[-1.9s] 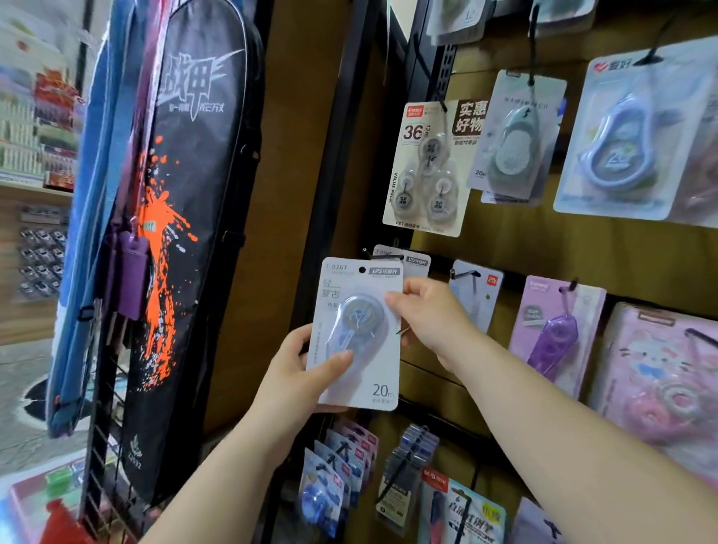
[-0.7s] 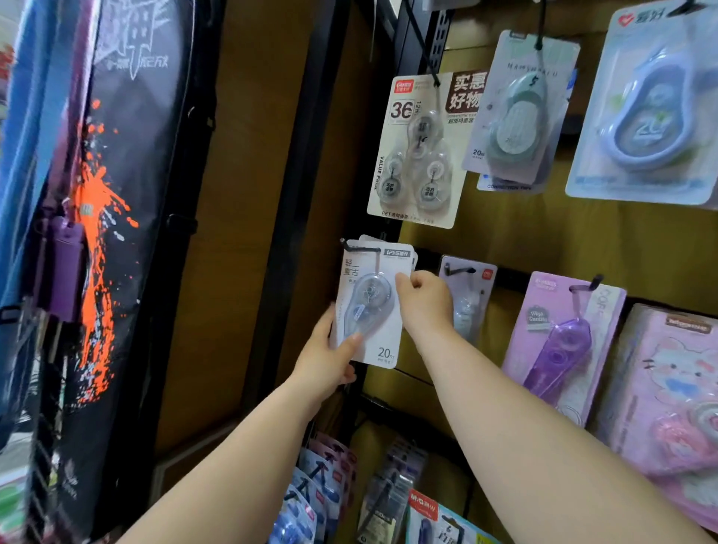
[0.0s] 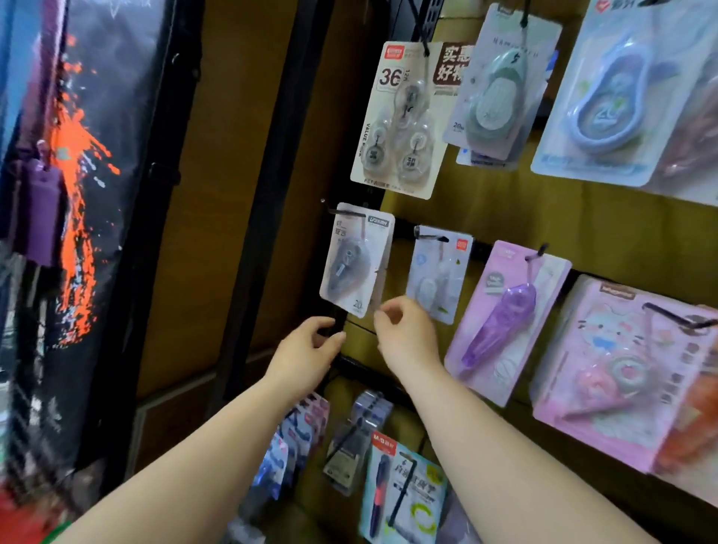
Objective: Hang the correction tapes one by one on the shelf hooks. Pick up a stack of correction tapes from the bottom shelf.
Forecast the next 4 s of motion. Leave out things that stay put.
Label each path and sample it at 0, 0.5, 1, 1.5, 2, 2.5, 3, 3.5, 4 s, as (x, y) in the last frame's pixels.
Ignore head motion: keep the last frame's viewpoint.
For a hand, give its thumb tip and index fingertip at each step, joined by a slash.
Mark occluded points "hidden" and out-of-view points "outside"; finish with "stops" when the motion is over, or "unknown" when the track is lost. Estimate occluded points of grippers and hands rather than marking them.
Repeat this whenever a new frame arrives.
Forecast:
left hand: (342, 327)/(339, 320) outside outside outside outside outside outside outside outside
right hand: (377, 304)/(373, 304) outside outside outside outside outside outside outside outside

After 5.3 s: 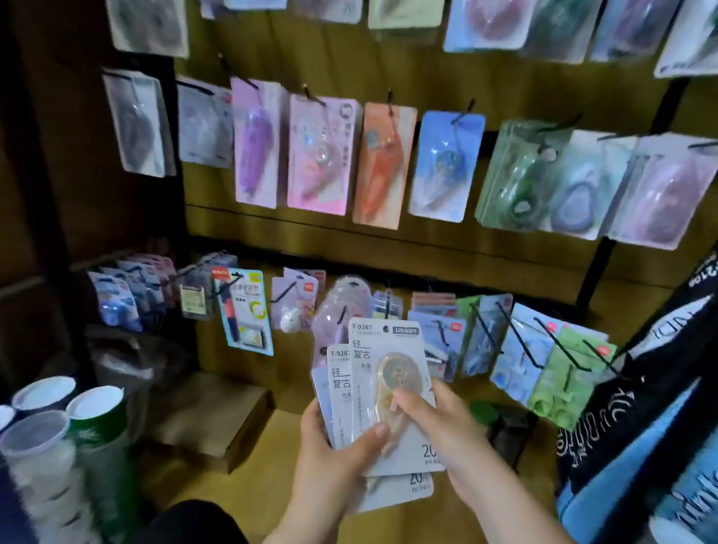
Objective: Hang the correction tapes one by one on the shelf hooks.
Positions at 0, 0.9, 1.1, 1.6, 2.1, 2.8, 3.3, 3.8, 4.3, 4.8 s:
beige correction tape on white card: (393, 395) (155, 185) (103, 153) (63, 114) (32, 73) (88, 98) (81, 104) (106, 63) stops
beige correction tape on white card: (350, 417) (156, 252) (119, 231) (92, 218) (46, 222) (29, 225) (33, 224) (43, 209) (93, 117) (116, 119)
white correction tape on pale blue card: (321, 395) (112, 246) (72, 224) (23, 214) outside outside outside outside (10, 225) (12, 225)
left hand: (395, 448)/(356, 387) (173, 244)/(156, 232) (117, 220)/(112, 209) (70, 200)/(43, 183) (20, 209)/outside (8, 215)/outside (12, 215)/outside (19, 199)/outside (7, 206)/outside (12, 208)/outside
right hand: (389, 391)/(391, 387) (188, 199)/(202, 194) (145, 162)/(157, 162) (107, 127)/(115, 119) (46, 73)/(67, 68) (95, 100)/(124, 96) (112, 121)/(148, 118) (49, 174)/(42, 179) (99, 85)/(98, 89) (120, 92)/(123, 97)

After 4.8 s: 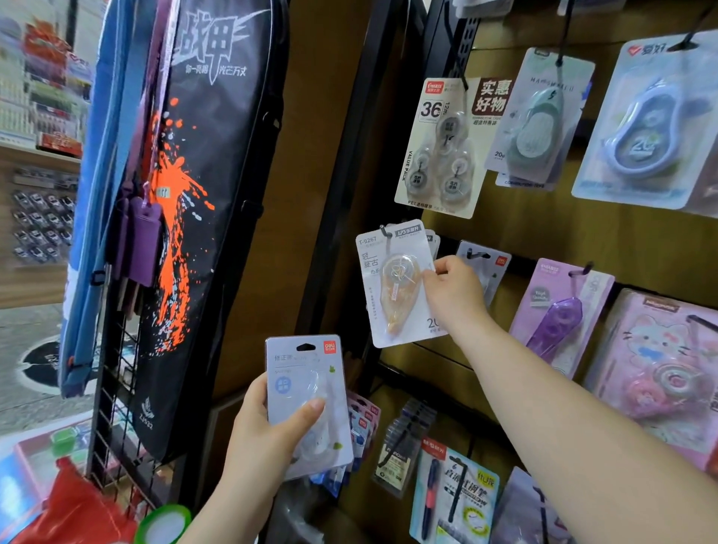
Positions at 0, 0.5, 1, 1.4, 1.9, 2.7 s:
beige correction tape on white card: (402, 283) (410, 280) (388, 274) stops
white correction tape on pale blue card: (310, 405) (309, 390) (332, 387) (384, 368) (465, 308) (460, 301)
left hand: (323, 396)/(303, 369) (322, 385)/(307, 357) (344, 383)/(331, 354) (397, 370)/(378, 341) (457, 319)/(434, 292) (451, 322)/(417, 297)
right hand: (425, 266)/(420, 267) (437, 271)/(436, 274) (406, 307)/(407, 314) (401, 317)/(403, 316) (492, 254)/(495, 258) (485, 259)/(490, 261)

